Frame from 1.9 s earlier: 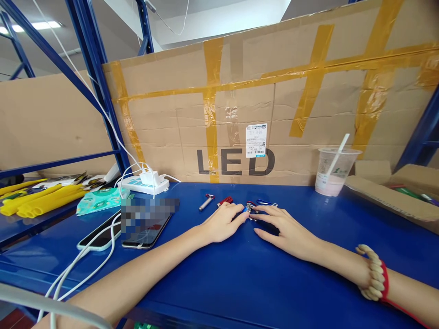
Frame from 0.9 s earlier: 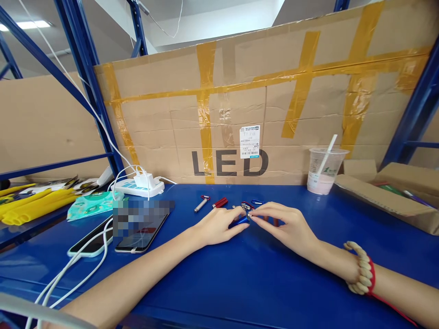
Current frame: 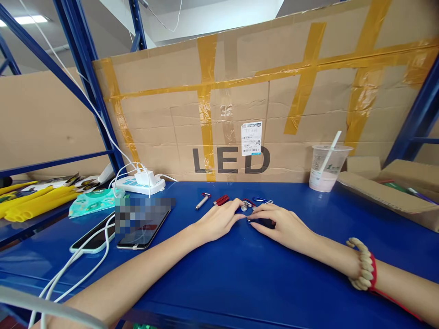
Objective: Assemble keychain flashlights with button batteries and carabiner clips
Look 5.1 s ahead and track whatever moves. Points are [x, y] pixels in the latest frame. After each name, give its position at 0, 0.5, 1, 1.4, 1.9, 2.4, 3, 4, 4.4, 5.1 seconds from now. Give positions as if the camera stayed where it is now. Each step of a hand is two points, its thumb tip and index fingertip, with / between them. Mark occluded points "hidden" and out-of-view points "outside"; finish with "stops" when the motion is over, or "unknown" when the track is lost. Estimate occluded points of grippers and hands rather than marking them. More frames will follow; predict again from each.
blue flashlight body: hidden hidden [244, 214] [245, 215] [239, 218] [239, 222] [240, 222] [241, 224] [242, 227] [241, 228]
left hand: [245, 215]/[244, 211] [249, 222]/[249, 216] [248, 220]/[248, 213] [248, 220]/[248, 215] [246, 219]/[242, 213] [247, 223]/[243, 218] [248, 224]/[245, 219] [248, 225]/[245, 221] [248, 229]/[245, 224] [248, 230]/[243, 227]
right hand: [253, 223]/[247, 220] [254, 224]/[252, 224] [259, 209]/[253, 208] [257, 219]/[249, 219] [257, 216]/[253, 197] [256, 219]/[247, 201] [259, 218]/[248, 212] [256, 220]/[253, 215] stops

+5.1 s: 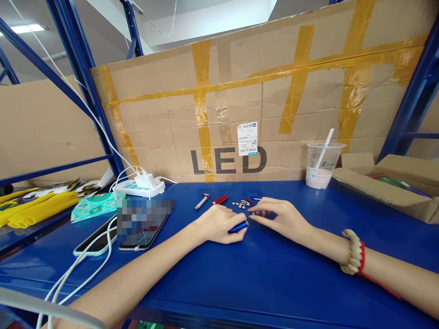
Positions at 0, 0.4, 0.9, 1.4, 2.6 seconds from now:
blue flashlight body: [239, 227] [237, 222] [243, 217] [245, 214] [245, 217]
left hand: [246, 228]/[241, 225] [244, 223]/[234, 224] [247, 225]/[240, 215] [247, 220]/[243, 212] [246, 221]/[244, 215]

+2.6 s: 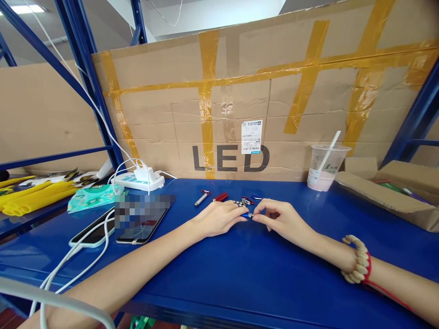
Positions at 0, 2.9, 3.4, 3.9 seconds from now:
blue flashlight body: [246, 216] [230, 209] stops
silver flashlight body: [201, 198] [206, 194] [203, 194] [215, 183]
left hand: [247, 220]/[244, 214] [201, 189]/[200, 190] [205, 195]/[205, 196] [214, 181]/[219, 188]

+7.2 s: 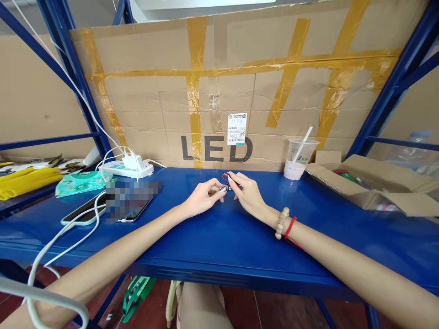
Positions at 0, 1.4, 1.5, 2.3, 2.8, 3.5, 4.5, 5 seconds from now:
silver flashlight body: [222, 190] [210, 187] [210, 186] [211, 186] [210, 187] [209, 188] [209, 184] [207, 184]
red carabiner clip: [226, 176] [255, 187] stops
left hand: [228, 192]/[223, 193] [214, 189]/[215, 184] [215, 189]/[215, 184] [212, 189]/[214, 186] [215, 192]/[214, 185] [211, 190]/[213, 186] [219, 185]/[214, 188] [215, 187]/[211, 187]
right hand: [228, 180]/[221, 177] [240, 190]/[242, 193] [239, 189]/[240, 192] [244, 188]/[243, 189] [239, 188]/[238, 190] [239, 187]/[239, 190] [224, 189]/[223, 191] [222, 195]/[215, 189]

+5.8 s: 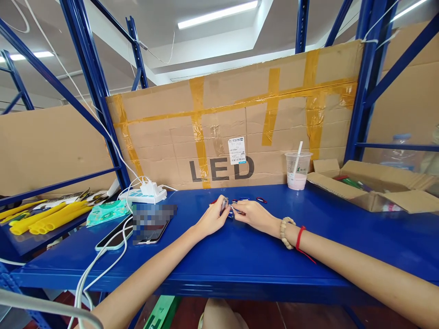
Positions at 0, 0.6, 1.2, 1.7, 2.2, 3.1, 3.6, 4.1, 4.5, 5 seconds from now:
silver flashlight body: [224, 205] [227, 208] [224, 209] [221, 202] hidden hidden [194, 216] stops
silver carabiner clip: [231, 207] [231, 200] [232, 201] [230, 200] [204, 198] [209, 198] stops
left hand: [230, 206]/[225, 209] [232, 208]/[230, 211] [229, 206]/[227, 208] [225, 203]/[229, 196] [200, 198]/[199, 196] [201, 197]/[202, 194] [190, 191]/[191, 191] [164, 178]/[164, 168] [172, 178]/[170, 170] [201, 201]/[194, 204]
right hand: [233, 211]/[235, 216] [235, 203]/[229, 199] [235, 204]/[232, 205] [236, 202]/[232, 204] [238, 205]/[234, 208] [241, 205]/[237, 205] [241, 199]/[237, 201] [208, 189]/[207, 184] [209, 190]/[210, 188] [213, 191]/[210, 192]

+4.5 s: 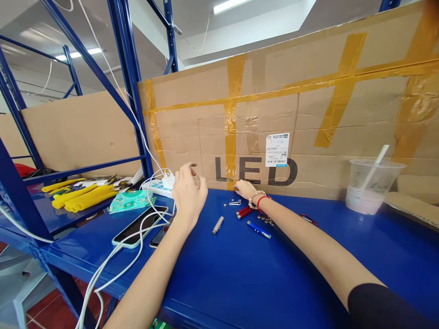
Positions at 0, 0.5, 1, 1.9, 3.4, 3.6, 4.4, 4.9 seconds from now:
silver flashlight body: [218, 225] [218, 225] [226, 212] [233, 205] [228, 207] [229, 209] [228, 212] [216, 196]
left hand: [198, 176]/[196, 165] [228, 208]/[218, 209] [229, 214]/[226, 214] [230, 210]/[233, 202] [235, 200]/[229, 199] [238, 204]/[228, 202] [239, 206]/[226, 204] [221, 195]/[217, 191]
right hand: [233, 192]/[235, 190] [239, 194]/[235, 195] [241, 200]/[240, 201] [239, 198]/[238, 200] [236, 188]/[235, 187] [232, 197]/[230, 196] [232, 202]/[231, 204] [230, 191]/[230, 191]

